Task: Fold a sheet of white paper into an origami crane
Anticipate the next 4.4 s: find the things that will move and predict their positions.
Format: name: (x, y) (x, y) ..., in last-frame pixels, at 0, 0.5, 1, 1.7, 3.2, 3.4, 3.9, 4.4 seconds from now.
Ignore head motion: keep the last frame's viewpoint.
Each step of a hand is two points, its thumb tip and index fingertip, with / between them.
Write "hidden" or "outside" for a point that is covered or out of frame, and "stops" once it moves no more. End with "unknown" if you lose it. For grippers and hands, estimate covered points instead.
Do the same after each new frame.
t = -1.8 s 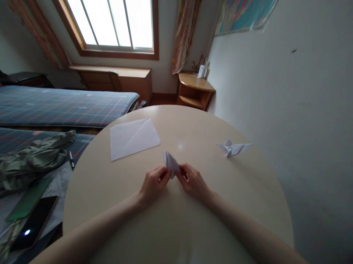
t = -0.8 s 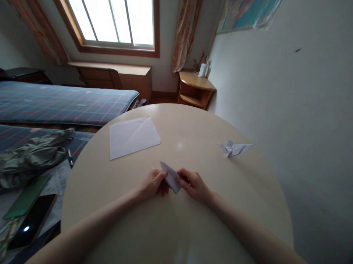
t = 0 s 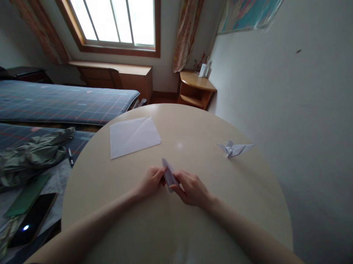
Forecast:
white origami paper crane: (169, 176) (172, 171) (181, 168) (184, 169) (176, 182) (176, 182) (177, 178) (177, 178)
left hand: (168, 166)/(164, 185) (169, 166)/(167, 181) (177, 180)/(175, 172) (174, 175)/(175, 172) (178, 179)/(170, 183) (178, 180)/(170, 184) (178, 186)/(170, 182) (175, 173)/(170, 181)
right hand: (171, 186)/(171, 182) (169, 185)/(171, 177) (175, 175)/(178, 169) (178, 175)/(180, 166) (181, 166)/(183, 175) (182, 164)/(183, 175) (184, 163)/(183, 173) (188, 164)/(188, 177)

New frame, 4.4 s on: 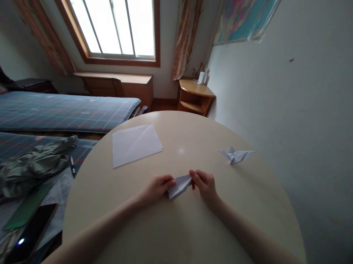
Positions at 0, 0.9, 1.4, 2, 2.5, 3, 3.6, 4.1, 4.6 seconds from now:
white origami paper crane: (180, 186) (184, 184) (187, 185) (185, 185) (183, 184) (184, 178) (185, 176) (190, 187) (189, 191)
left hand: (177, 181)/(173, 189) (183, 181)/(182, 187) (182, 186)/(182, 188) (182, 187)/(182, 191) (180, 184)/(180, 189) (174, 175)/(175, 178) (177, 181)/(183, 182) (182, 191)/(186, 192) (181, 189)/(177, 179)
right hand: (191, 171)/(191, 185) (187, 181)/(189, 187) (189, 181)/(190, 191) (188, 183)/(188, 191) (186, 185)/(187, 189) (187, 180)/(187, 182) (189, 178)/(185, 175) (186, 179)/(184, 182) (190, 188)/(192, 192)

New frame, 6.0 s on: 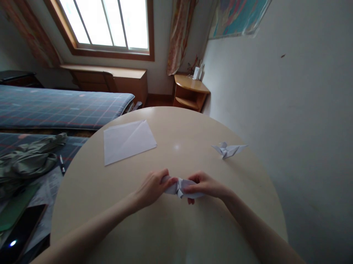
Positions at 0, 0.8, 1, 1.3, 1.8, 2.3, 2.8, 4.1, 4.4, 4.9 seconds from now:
white origami paper crane: (180, 187) (180, 184) (181, 188) (179, 198) (183, 204) (181, 192) (180, 186) (181, 191) stops
left hand: (176, 178)/(166, 185) (172, 175)/(163, 183) (175, 184)/(166, 185) (177, 194)/(169, 199) (178, 200)/(180, 215) (171, 188)/(173, 201) (174, 184)/(173, 190) (171, 176)/(171, 176) (170, 178)/(171, 179) (171, 181)/(172, 179)
right hand: (184, 190)/(184, 195) (192, 183)/(195, 193) (188, 189)/(185, 195) (186, 199)/(181, 204) (190, 200)/(188, 208) (197, 192)/(191, 201) (191, 185)/(187, 193) (182, 176)/(187, 184) stops

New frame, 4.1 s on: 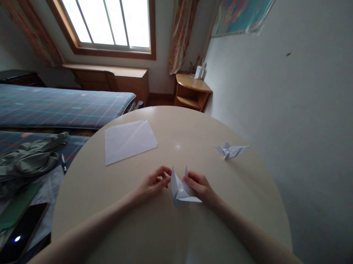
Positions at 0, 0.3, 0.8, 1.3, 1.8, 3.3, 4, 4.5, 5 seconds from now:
white origami paper crane: (181, 192) (182, 193) (182, 194) (180, 203) (182, 203) (185, 202) (186, 202) (188, 200) (185, 195)
left hand: (171, 177)/(172, 177) (171, 180)/(172, 180) (172, 182)/(173, 180) (173, 188)/(174, 179) (173, 188)/(178, 179) (174, 191)/(177, 189) (175, 188)/(175, 189) (175, 188)/(176, 190) (179, 186)/(175, 185)
right hand: (183, 177)/(188, 186) (183, 178)/(189, 186) (182, 179)/(189, 187) (176, 192)/(179, 195) (175, 194)/(176, 193) (176, 190)/(177, 193) (178, 190)/(178, 191) (177, 186)/(179, 187) (180, 183)/(181, 184)

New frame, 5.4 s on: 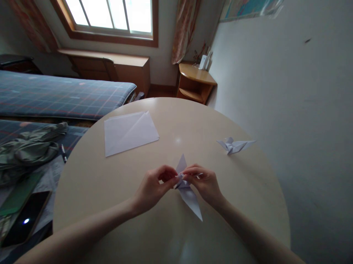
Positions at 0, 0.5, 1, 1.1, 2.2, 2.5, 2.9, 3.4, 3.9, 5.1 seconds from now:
white origami paper crane: (185, 186) (187, 190) (189, 194) (189, 195) (196, 158) (227, 163) (236, 160) (232, 156) stops
left hand: (179, 179)/(177, 177) (178, 185)/(177, 182) (182, 186)/(178, 189) (181, 186)/(179, 187) (175, 172)/(180, 160) (214, 174)/(217, 178) (226, 156)/(226, 166) (218, 156)/(222, 155) (214, 152)/(212, 143) (133, 142)/(135, 141)
right hand: (181, 176)/(181, 176) (183, 174)/(184, 179) (182, 177)/(184, 182) (181, 177)/(184, 179) (201, 164)/(204, 172) (232, 167)/(237, 178) (244, 161)/(245, 169) (239, 159)/(237, 158) (253, 159)/(256, 152) (172, 143)/(167, 141)

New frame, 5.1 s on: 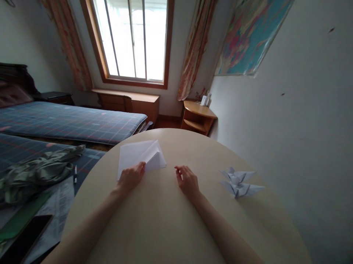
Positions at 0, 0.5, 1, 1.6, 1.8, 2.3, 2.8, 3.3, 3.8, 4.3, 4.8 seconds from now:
square white paper sheet: (141, 157) (166, 181) (178, 194) (182, 191) (181, 188) (181, 190) (183, 189) (182, 189) (181, 179) (177, 176) (172, 184)
left hand: (143, 167)/(144, 166) (163, 202)/(168, 203) (162, 190)/(161, 191) (163, 195)/(161, 178) (162, 195)/(163, 176) (158, 188)/(163, 179) (170, 206)/(177, 196) (169, 207)/(181, 203) (155, 185)/(156, 185) (148, 178)/(148, 176) (146, 170)/(148, 173)
right hand: (178, 171)/(174, 169) (195, 192)/(194, 179) (195, 218)/(188, 205) (188, 203)/(182, 190) (189, 203)/(183, 189) (187, 206)/(182, 192) (193, 204)/(184, 195) (190, 205)/(183, 197) (206, 192)/(194, 185) (211, 194)/(199, 184) (213, 195)/(198, 186)

